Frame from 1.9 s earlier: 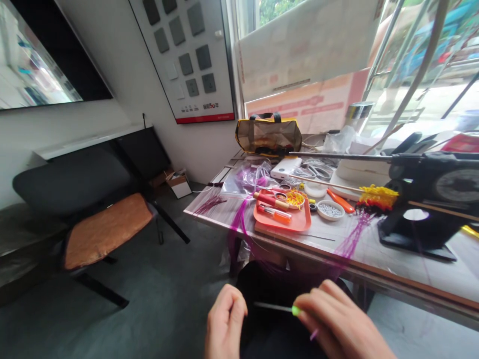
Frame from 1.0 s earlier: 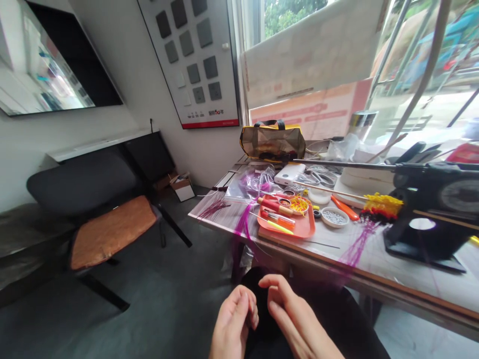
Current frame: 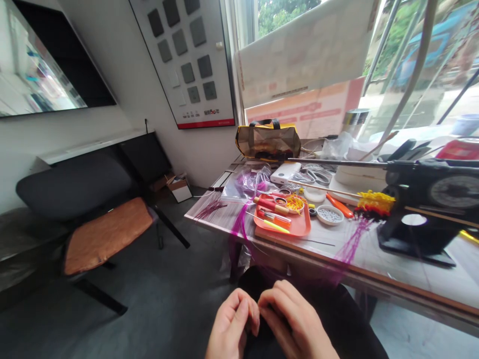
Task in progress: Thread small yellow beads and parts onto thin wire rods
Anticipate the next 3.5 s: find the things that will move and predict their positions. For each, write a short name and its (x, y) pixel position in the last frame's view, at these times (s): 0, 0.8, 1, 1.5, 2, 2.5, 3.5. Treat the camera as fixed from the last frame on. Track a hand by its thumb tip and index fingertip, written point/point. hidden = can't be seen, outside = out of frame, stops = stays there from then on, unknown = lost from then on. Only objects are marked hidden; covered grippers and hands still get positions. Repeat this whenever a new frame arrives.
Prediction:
left hand: (249, 299)/(253, 320) (252, 300)/(255, 323) (252, 300)/(255, 323) (253, 300)/(256, 323) (250, 298)/(250, 328) (253, 298)/(253, 331) (251, 311)/(257, 321)
right hand: (264, 304)/(261, 315) (266, 303)/(260, 318) (266, 301)/(261, 317) (264, 303)/(262, 320) (262, 308)/(262, 320) (260, 311)/(257, 324) (273, 313)/(271, 320)

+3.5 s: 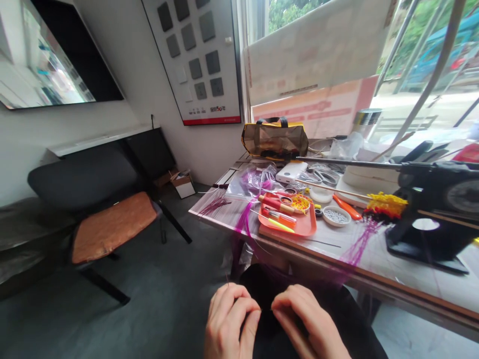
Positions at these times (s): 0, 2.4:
thin purple wire rod: (228, 282) (250, 286)
left hand: (253, 307)/(259, 316) (277, 331)/(270, 336)
right hand: (275, 309)/(273, 316) (289, 225)/(287, 231)

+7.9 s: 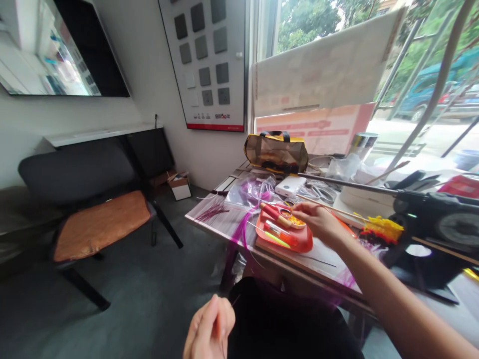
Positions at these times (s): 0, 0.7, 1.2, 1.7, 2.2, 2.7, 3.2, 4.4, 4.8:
thin purple wire rod: (222, 344) (244, 311) (256, 293) (258, 293) (263, 287) (265, 286) (266, 287) hidden hidden
small yellow piece: hidden (266, 310) (260, 315) (265, 296) (262, 306) (261, 305) (257, 308) hidden hidden
left hand: (216, 295)/(217, 339) (248, 306)/(255, 308) (255, 309)/(255, 324) (257, 310)/(258, 335) (262, 322)/(258, 337) (258, 318)/(251, 316) (259, 326)/(251, 318) (248, 346)/(253, 341) (248, 340)/(253, 337)
right hand: (292, 214)/(292, 219) (277, 301)/(273, 312) (275, 305)/(264, 305) (262, 306)/(260, 301) (254, 315)/(255, 327) (254, 306)/(260, 321) (254, 311)/(260, 324) outside outside

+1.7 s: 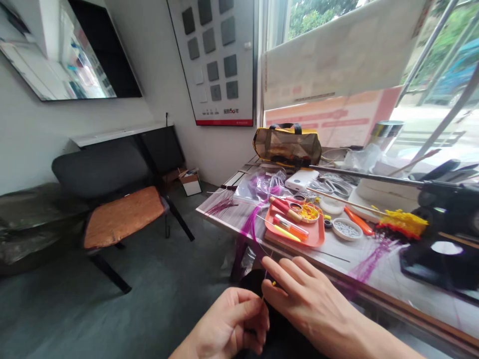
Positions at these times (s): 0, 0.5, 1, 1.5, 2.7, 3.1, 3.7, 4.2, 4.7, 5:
thin purple wire rod: (265, 280) (270, 275) (273, 275) (274, 276) hidden hidden hidden hidden hidden hidden
small yellow piece: (272, 284) (269, 292) (268, 292) (265, 294) hidden hidden (259, 296) hidden hidden hidden
left hand: (264, 296)/(265, 318) (269, 307)/(266, 320) (265, 303)/(259, 302) (266, 310)/(258, 304) (255, 327)/(260, 323) (255, 322)/(260, 320) (257, 301)/(259, 306) (257, 303)/(265, 313) (259, 295)/(256, 294) (262, 293)/(255, 294)
right hand: (269, 293)/(268, 289) (261, 300)/(263, 311) (261, 292)/(267, 306) (261, 296)/(267, 309) (279, 352)/outside (271, 340)/(257, 355) (256, 285)/(258, 297) (252, 278)/(257, 280) (269, 306)/(260, 311) (269, 306)/(258, 301)

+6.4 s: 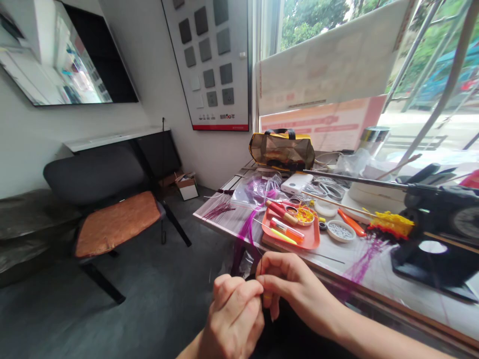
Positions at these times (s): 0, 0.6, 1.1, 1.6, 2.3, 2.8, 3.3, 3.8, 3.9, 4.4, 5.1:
left hand: (254, 304)/(266, 304) (255, 294)/(263, 307) (265, 295)/(262, 302) (255, 296)/(266, 305) (254, 300)/(266, 304) (266, 301)/(261, 296) (259, 308)/(274, 315) (270, 296)/(266, 305) (259, 291)/(265, 305) (264, 302)/(259, 300) (261, 306)/(269, 321)
right hand: (251, 280)/(262, 285) (263, 279)/(257, 280) (266, 291)/(266, 309) (258, 276)/(260, 282) (250, 275)/(258, 288) (277, 328)/(260, 314) (256, 272)/(263, 286) (268, 294)/(268, 314) (255, 282)/(262, 296) (273, 319)/(259, 322) (261, 292)/(260, 289)

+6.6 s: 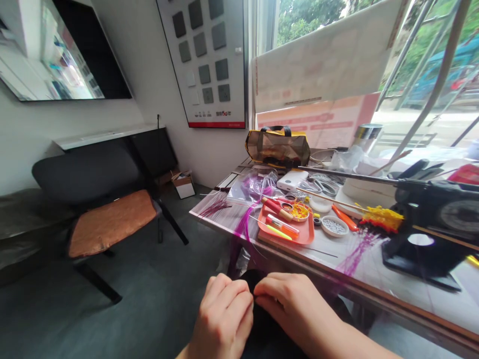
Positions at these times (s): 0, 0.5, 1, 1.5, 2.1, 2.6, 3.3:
small yellow piece: hidden (253, 304) (257, 320) (258, 323) (256, 324) (255, 323) (258, 306)
left hand: (248, 298)/(259, 305) (250, 302)/(256, 315) (248, 316)/(256, 321) (250, 320)/(259, 329) (249, 320)/(254, 336) (251, 326)/(249, 334) (256, 306)/(252, 320)
right hand: (258, 297)/(254, 306) (259, 301)/(255, 312) (257, 320)/(263, 332) (258, 323)/(261, 335) (253, 323)/(260, 337) (257, 325)/(257, 338) (265, 313)/(261, 319)

